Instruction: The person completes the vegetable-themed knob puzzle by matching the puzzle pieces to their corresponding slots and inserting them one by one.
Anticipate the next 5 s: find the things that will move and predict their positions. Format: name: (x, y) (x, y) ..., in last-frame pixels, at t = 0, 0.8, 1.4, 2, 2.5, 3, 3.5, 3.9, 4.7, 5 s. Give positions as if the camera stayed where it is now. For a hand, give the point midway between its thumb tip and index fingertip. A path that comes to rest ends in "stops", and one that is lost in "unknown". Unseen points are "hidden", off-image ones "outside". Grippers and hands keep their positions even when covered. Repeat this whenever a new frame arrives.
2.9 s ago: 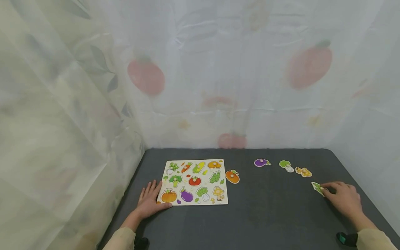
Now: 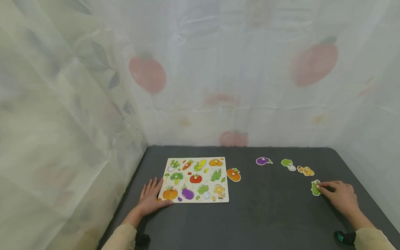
green pea pod puzzle piece: (316, 188) (311, 184) (271, 172) (245, 171) (232, 172) (222, 174) (217, 175) stops
right hand: (317, 188) (311, 185) (269, 173) (243, 172) (229, 172) (221, 173) (214, 174) stops

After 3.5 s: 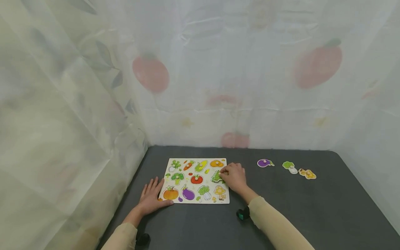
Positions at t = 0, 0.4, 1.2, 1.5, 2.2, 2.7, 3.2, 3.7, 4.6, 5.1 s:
right hand: (215, 175) (214, 176) (213, 176) (213, 177) (214, 177) (214, 177) (218, 174) (232, 172) (232, 177) (231, 176)

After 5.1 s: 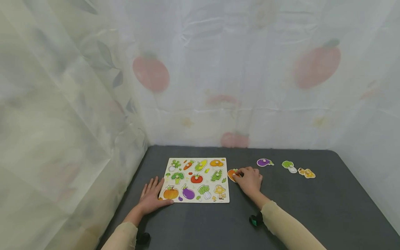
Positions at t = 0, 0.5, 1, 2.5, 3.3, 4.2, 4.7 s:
orange pumpkin puzzle piece: (234, 175) (235, 174) (235, 174) (194, 181) (176, 191) (171, 192) (171, 192)
right hand: (231, 176) (232, 176) (232, 176) (190, 182) (173, 191) (167, 193) (166, 193)

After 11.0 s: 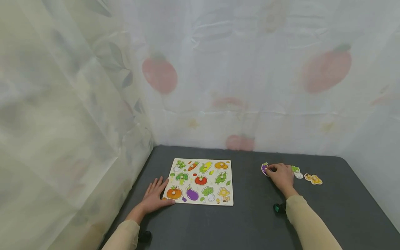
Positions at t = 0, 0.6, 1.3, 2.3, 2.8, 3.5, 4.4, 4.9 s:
purple eggplant puzzle piece: (266, 169) (263, 168) (232, 171) (198, 189) (193, 192) stops
right hand: (264, 170) (260, 169) (228, 173) (193, 190) (188, 193) stops

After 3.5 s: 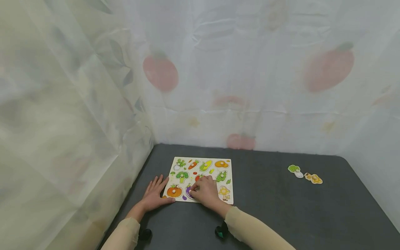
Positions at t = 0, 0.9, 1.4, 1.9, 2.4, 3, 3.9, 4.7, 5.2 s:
green and white cabbage puzzle piece: (296, 171) (296, 171) (296, 171) (296, 171) (296, 171) (296, 171) (295, 170) (294, 170) (266, 166)
right hand: (186, 193) (186, 193) (186, 193) (190, 190) (228, 169) (287, 169) (297, 171) (295, 172) (265, 168)

